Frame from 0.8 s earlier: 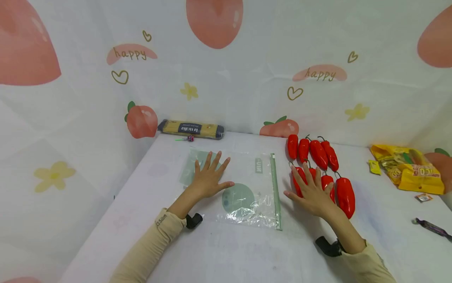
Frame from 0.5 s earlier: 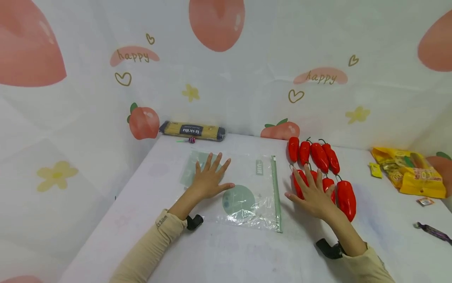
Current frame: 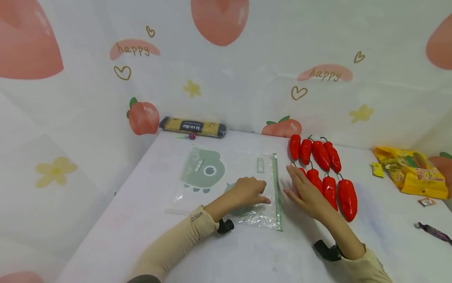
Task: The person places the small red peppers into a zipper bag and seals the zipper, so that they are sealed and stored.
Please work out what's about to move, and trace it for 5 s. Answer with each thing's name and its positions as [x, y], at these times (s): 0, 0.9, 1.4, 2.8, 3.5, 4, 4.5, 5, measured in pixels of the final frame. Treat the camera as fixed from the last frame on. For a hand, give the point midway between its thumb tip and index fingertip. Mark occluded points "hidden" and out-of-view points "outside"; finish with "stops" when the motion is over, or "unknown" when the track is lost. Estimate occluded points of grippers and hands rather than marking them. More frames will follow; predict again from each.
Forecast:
clear zipper bag with green print: [226, 187] [223, 182] [221, 180] stops
small red pepper: [302, 177] [302, 177] [302, 177] [297, 185] [291, 187] [284, 171] [252, 185] [245, 190]
left hand: [262, 199] [262, 195] [256, 183] [246, 176] [247, 177] [249, 177] [248, 171] [247, 171]
right hand: [284, 182] [276, 184] [267, 187] [293, 168] [290, 168] [298, 158] [268, 179] [278, 172]

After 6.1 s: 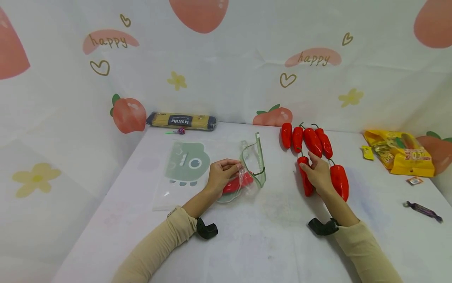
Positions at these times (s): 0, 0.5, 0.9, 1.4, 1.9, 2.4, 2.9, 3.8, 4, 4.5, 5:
small red pepper: [306, 175] [301, 175] [288, 166] [268, 157] [242, 169] [236, 173] [206, 179] stops
small red pepper: [323, 182] [323, 182] [323, 182] [323, 182] [323, 182] [323, 182] [323, 182] [310, 184] [309, 184] [289, 157] [256, 156]
right hand: [305, 157] [300, 160] [301, 152] [281, 150] [261, 159] [264, 159] [322, 152] [309, 164] [307, 164] [304, 144] [273, 149]

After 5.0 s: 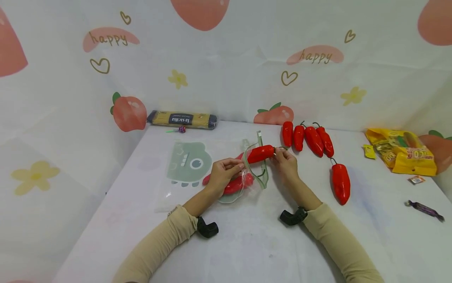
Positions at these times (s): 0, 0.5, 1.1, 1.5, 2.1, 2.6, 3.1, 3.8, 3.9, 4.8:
small red pepper: [257, 155] [245, 157] [232, 155] stops
small red pepper: [340, 183] [340, 183] [340, 183] [340, 183] [339, 185] [319, 169] [264, 165] [245, 166] stops
right hand: [274, 148] [267, 149] [284, 149] [340, 151] [343, 165] [332, 152] [278, 157] [267, 156] [273, 148] [284, 127]

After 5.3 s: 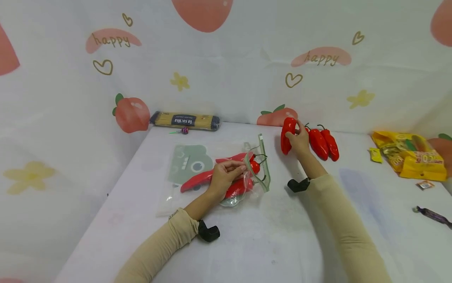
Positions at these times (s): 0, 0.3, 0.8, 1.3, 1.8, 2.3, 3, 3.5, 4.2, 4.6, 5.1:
small red pepper: [287, 135] [278, 145] [260, 161] [253, 163] [253, 163] [253, 163] [253, 163] [253, 163] hidden hidden hidden
small red pepper: [304, 138] [304, 138] [304, 138] [304, 138] [304, 138] [301, 141] [295, 143] [282, 150] [266, 161] [251, 168] [251, 169]
right hand: [292, 126] [288, 135] [275, 153] [269, 152] [309, 126] [304, 130] [298, 132] [293, 139] [281, 149] [260, 161] [309, 130]

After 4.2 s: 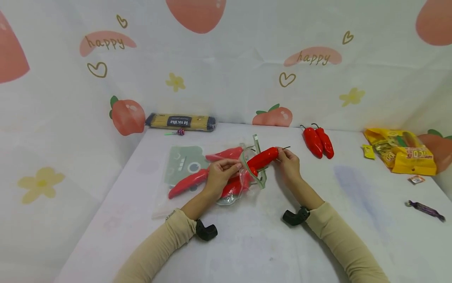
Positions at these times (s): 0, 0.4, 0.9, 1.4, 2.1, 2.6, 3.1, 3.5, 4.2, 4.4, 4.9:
small red pepper: [262, 160] [247, 167] [247, 168] [247, 168] [247, 168] [247, 168] hidden hidden hidden hidden hidden
small red pepper: [313, 141] [313, 141] [311, 141] [310, 141] [302, 142] [273, 151] [253, 157] [239, 159] hidden hidden hidden
right hand: [276, 148] [256, 161] [303, 128] [314, 129] [306, 131] [287, 139] [266, 148] [252, 151] [325, 125] [336, 129] [323, 134]

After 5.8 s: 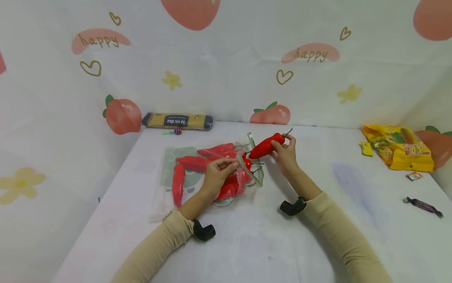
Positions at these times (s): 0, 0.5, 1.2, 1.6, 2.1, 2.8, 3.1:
clear zipper bag with green print: [207, 177] [206, 176] [207, 176] [207, 177] [211, 176] [252, 151] [275, 127]
small red pepper: [227, 190] [227, 190] [227, 190] [227, 190] [227, 190] [274, 167] [308, 142]
small red pepper: [178, 184] [178, 184] [178, 184] [178, 184] [178, 184] [231, 181] [269, 168]
small red pepper: [216, 150] [216, 150] [216, 150] [216, 150] [216, 150] [231, 131] [237, 138]
small red pepper: [195, 164] [195, 164] [195, 164] [195, 164] [195, 164] [232, 167] [256, 158]
small red pepper: [267, 146] [250, 159] [237, 162] [237, 162] [237, 162] [252, 135] [269, 122]
left hand: [235, 162] [235, 162] [234, 161] [236, 162] [247, 174] [233, 93] [232, 79]
right hand: [277, 137] [261, 149] [262, 154] [261, 156] [253, 158] [266, 114] [281, 84]

